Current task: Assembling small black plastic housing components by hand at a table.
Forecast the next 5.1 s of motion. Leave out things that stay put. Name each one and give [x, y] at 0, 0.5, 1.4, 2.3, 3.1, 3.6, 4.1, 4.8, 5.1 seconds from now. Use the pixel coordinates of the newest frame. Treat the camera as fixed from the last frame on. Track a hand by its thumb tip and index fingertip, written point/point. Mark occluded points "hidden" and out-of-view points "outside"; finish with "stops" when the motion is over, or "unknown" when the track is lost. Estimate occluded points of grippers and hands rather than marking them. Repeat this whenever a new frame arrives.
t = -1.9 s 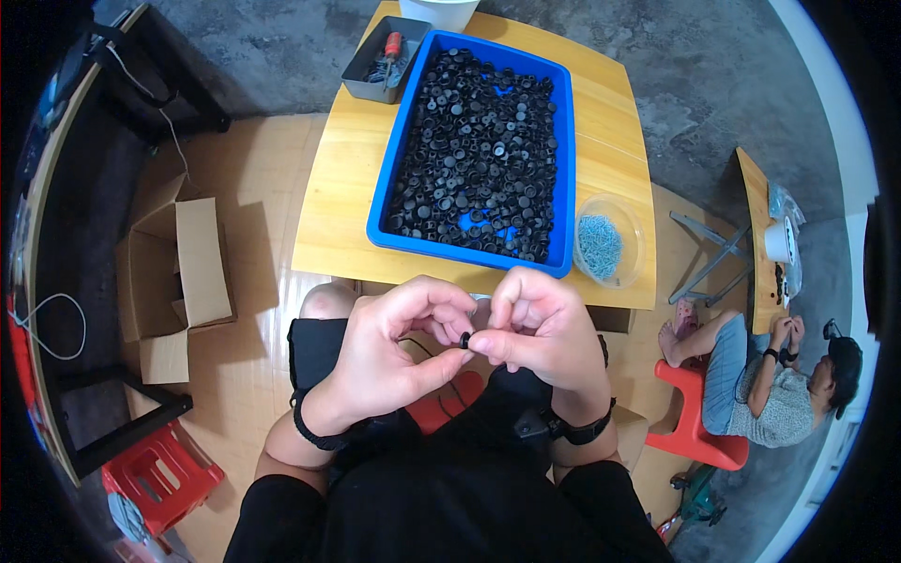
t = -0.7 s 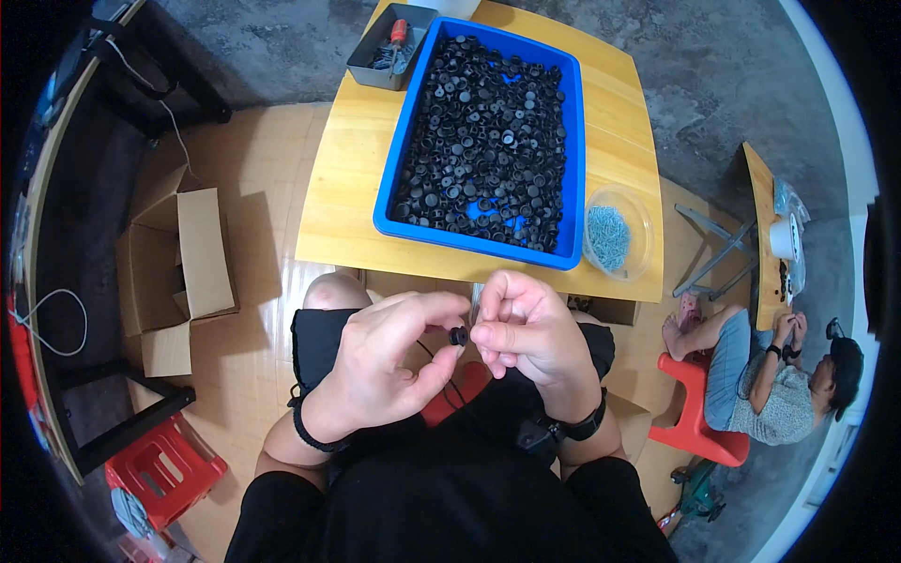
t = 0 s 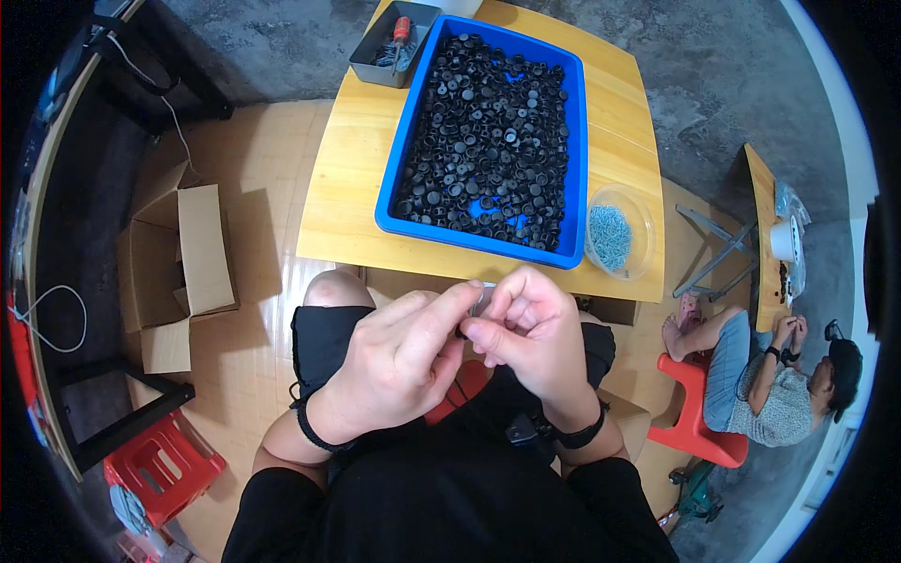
small black plastic plunger: [462, 331] [460, 323] [396, 270] [464, 335] [506, 379] [513, 373] [510, 375] [511, 381] [510, 397]
small metal spring: hidden hidden [408, 271] [476, 337] [524, 377] hidden hidden hidden hidden
round black plastic housing: hidden hidden hidden [483, 326] [541, 369] [528, 365] [524, 366] [521, 369] [516, 381]
left hand: [454, 335]/[474, 284] [455, 335]/[470, 288] [391, 280]/[392, 258] [452, 347]/[466, 317] [497, 390]/[501, 365] [502, 382]/[505, 366] [500, 380]/[503, 365] [501, 392]/[506, 374] [508, 408]/[533, 340]
right hand: [466, 325]/[491, 317] [462, 334]/[476, 309] [452, 193]/[460, 188] [485, 343]/[489, 312] [539, 392]/[541, 344] [534, 386]/[531, 341] [528, 382]/[527, 342] [522, 377]/[517, 343] [522, 391]/[510, 365]

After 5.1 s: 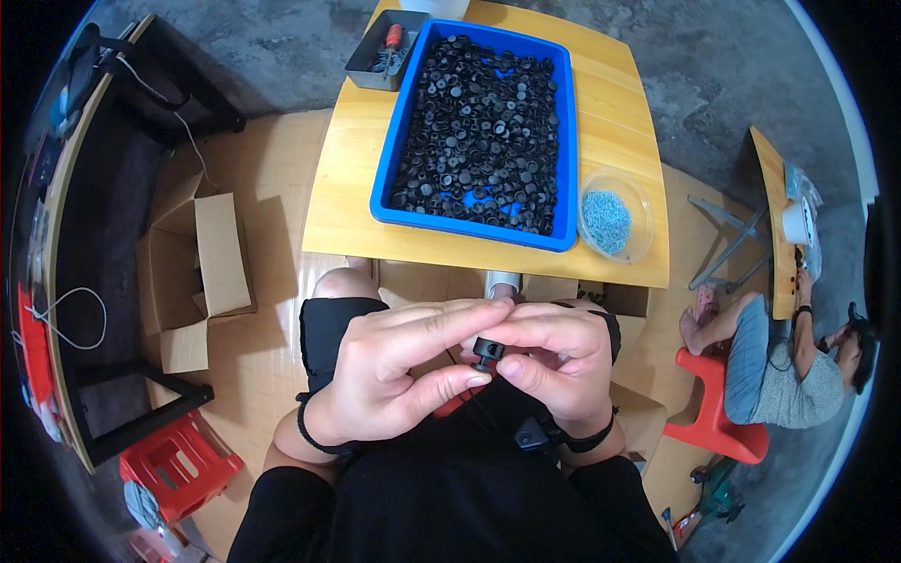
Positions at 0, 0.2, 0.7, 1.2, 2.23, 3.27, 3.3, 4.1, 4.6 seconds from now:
small black plastic plunger: [483, 366] [483, 374] [495, 344] hidden hidden hidden hidden hidden hidden
round black plastic housing: [489, 349] [485, 367] [496, 335] [677, 283] hidden hidden hidden hidden hidden
small black plastic plunger: hidden hidden hidden hidden [450, 165] [500, 260] [501, 262] [496, 273] [511, 300]
left hand: [482, 377]/[502, 306] [485, 377]/[499, 321] [492, 349]/[497, 299] [412, 188]/[415, 174] [455, 173]/[453, 159] [504, 275]/[503, 257] [503, 276]/[503, 259] [498, 288]/[500, 274] [516, 316]/[518, 295]
right hand: [498, 361]/[483, 333] [497, 370]/[481, 346] [500, 357]/[487, 324] [675, 283]/[681, 276] [597, 217]/[600, 215] [587, 211]/[592, 213] [586, 209]/[591, 212] [605, 204]/[610, 210] [561, 306]/[572, 298]

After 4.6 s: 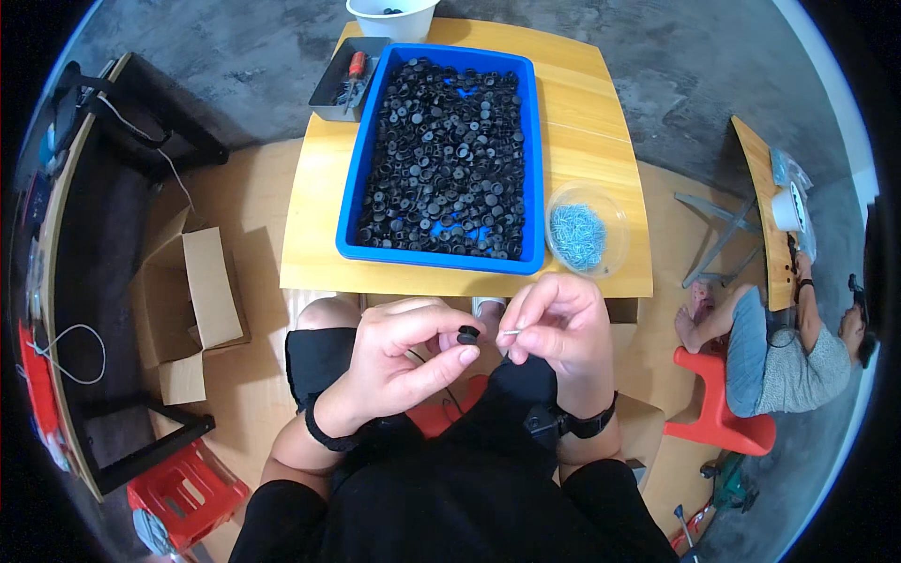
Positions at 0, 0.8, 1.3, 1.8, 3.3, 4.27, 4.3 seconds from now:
small black plastic plunger: [467, 335] [436, 366] [445, 359] [413, 355] [405, 373] [411, 399] [411, 400]
small metal spring: [511, 332] [451, 382] [430, 366] [415, 355] [412, 374] [427, 399] [427, 399]
round black plastic housing: hidden hidden hidden hidden [422, 350] [451, 387] [450, 387]
left hand: [473, 350]/[475, 328] [420, 361]/[449, 384] [446, 364]/[448, 366] [400, 349]/[418, 331] [392, 382]/[405, 359] [407, 416]/[405, 385] [410, 418]/[407, 386]
right hand: [517, 339]/[529, 330] [464, 389]/[473, 370] [451, 372]/[449, 346] [413, 367]/[415, 344] [437, 355]/[422, 329] [457, 404]/[440, 364] [457, 405]/[439, 364]

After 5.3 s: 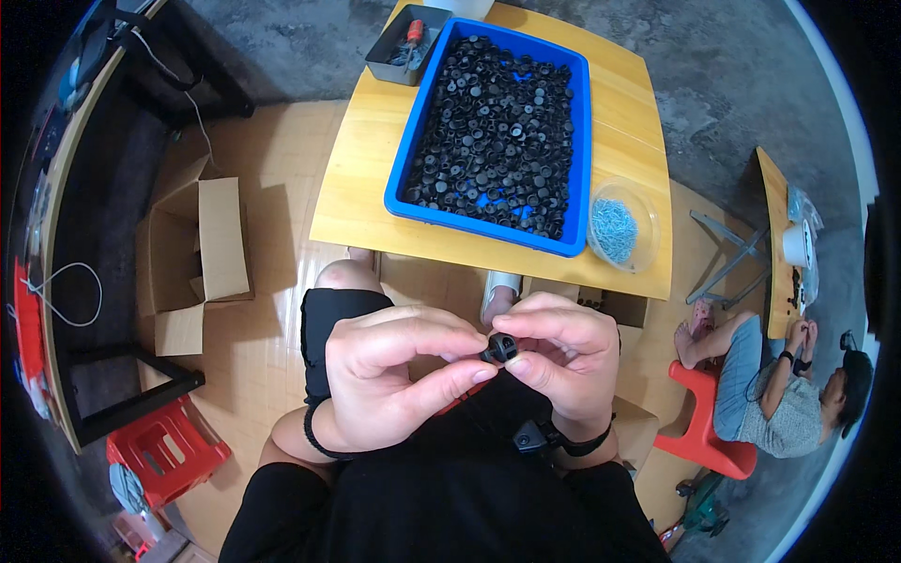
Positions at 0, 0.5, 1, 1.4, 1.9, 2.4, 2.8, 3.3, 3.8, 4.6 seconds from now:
small black plastic plunger: [487, 355] [498, 367] [493, 391] [494, 399] [501, 381] hidden hidden hidden hidden hidden
round black plastic housing: [503, 348] [502, 353] [499, 379] [495, 393] [503, 376] [561, 363] [603, 356] hidden hidden hidden
left hand: [482, 369]/[477, 344] [491, 378]/[481, 365] [499, 378]/[493, 295] [498, 407]/[503, 353] [501, 376]/[500, 338] [520, 361]/[528, 295] [512, 337]/[515, 283] [434, 186]/[440, 178] [465, 199]/[461, 189] [475, 193]/[482, 181]
right hand: [504, 361]/[497, 322] [508, 361]/[492, 327] [508, 382]/[485, 359] [507, 395]/[481, 378] [513, 392]/[490, 363] [545, 384]/[541, 339] [596, 371]/[582, 349] [675, 306]/[682, 301] [627, 230]/[629, 226] [593, 204]/[595, 205]

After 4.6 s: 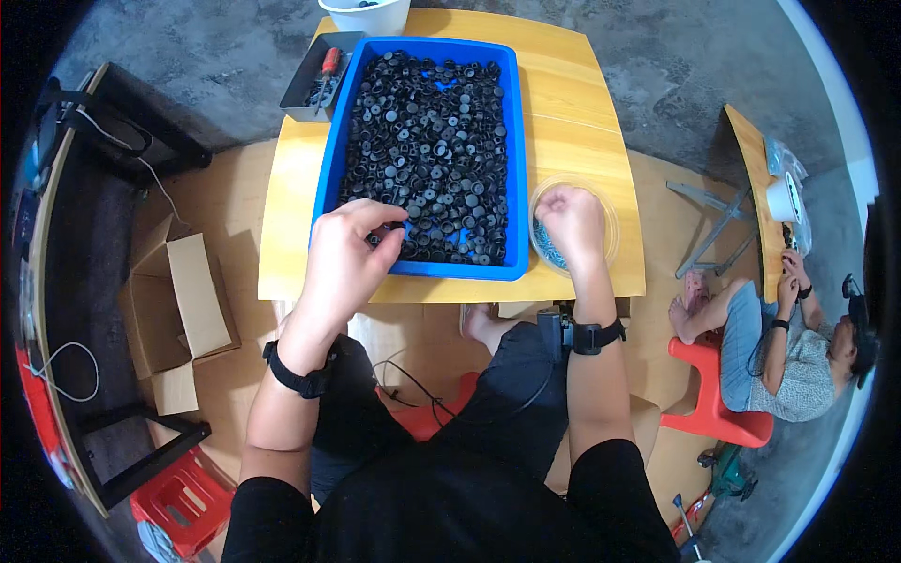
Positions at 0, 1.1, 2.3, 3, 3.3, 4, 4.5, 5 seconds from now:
small metal spring: hidden [545, 255] [586, 317] [589, 328] [575, 332] [582, 336] [577, 333] [598, 298]
small metal spring: hidden [535, 258] [571, 317] [574, 331] [563, 328] [572, 336] [557, 322] hidden
left hand: [394, 233]/[400, 217] [517, 262]/[523, 256] [565, 298]/[554, 339] [566, 309]/[556, 351] [556, 298]/[548, 345] [566, 329]/[557, 341] [555, 307]/[548, 339] [572, 246]/[569, 244]
right hand: [541, 208]/[545, 207] [564, 237]/[557, 237] [585, 321]/[593, 312] [588, 321]/[612, 316] [572, 334]/[591, 328] [580, 339]/[582, 332] [571, 333]/[577, 325] [595, 306]/[603, 291]

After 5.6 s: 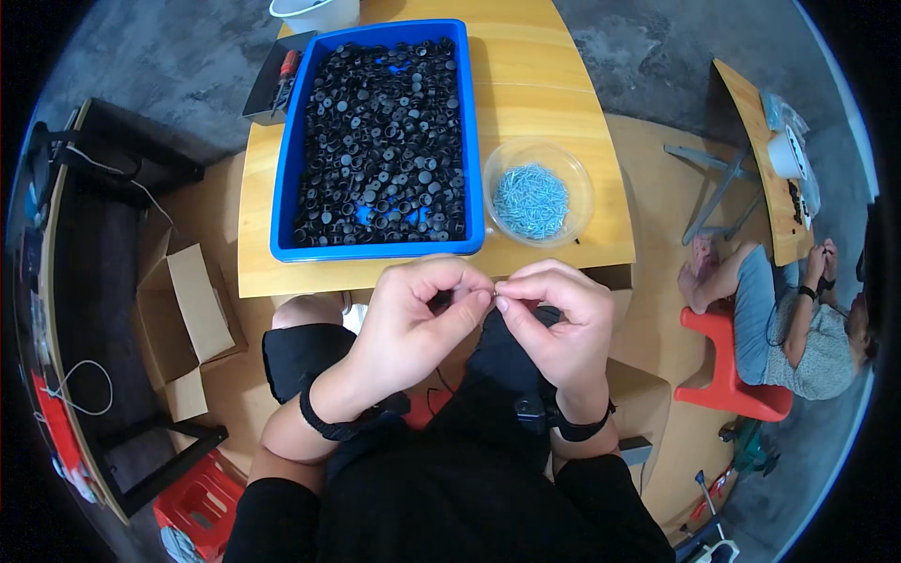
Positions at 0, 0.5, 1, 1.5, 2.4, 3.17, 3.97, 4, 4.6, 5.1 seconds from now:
small black plastic plunger: [441, 300] [358, 358] [310, 378] [326, 365] [330, 369] [284, 317] [369, 472] [373, 480] [413, 562] [392, 562]
small metal spring: [496, 293] [440, 348] [354, 388] [345, 381] [333, 371] [290, 315] [375, 471] [379, 479] [419, 561] outside
round black plastic housing: hidden hidden hidden hidden hidden [343, 194] [373, 378] [375, 387] [429, 547] [404, 549]
left hand: [486, 296]/[491, 297] [366, 382]/[404, 342] [314, 390]/[330, 359] [308, 367]/[337, 333] [324, 375]/[336, 351] [277, 325]/[282, 306] [360, 481]/[371, 456] [365, 489]/[376, 465] outside/[412, 556] outside/[396, 549]
right hand: [505, 296]/[507, 288] [443, 353]/[434, 335] [352, 400]/[361, 379] [330, 380]/[329, 378] [328, 390]/[346, 373] [348, 202]/[349, 194] [389, 462]/[390, 452] [393, 468]/[394, 458] [434, 547]/[427, 545] [415, 549]/[400, 544]

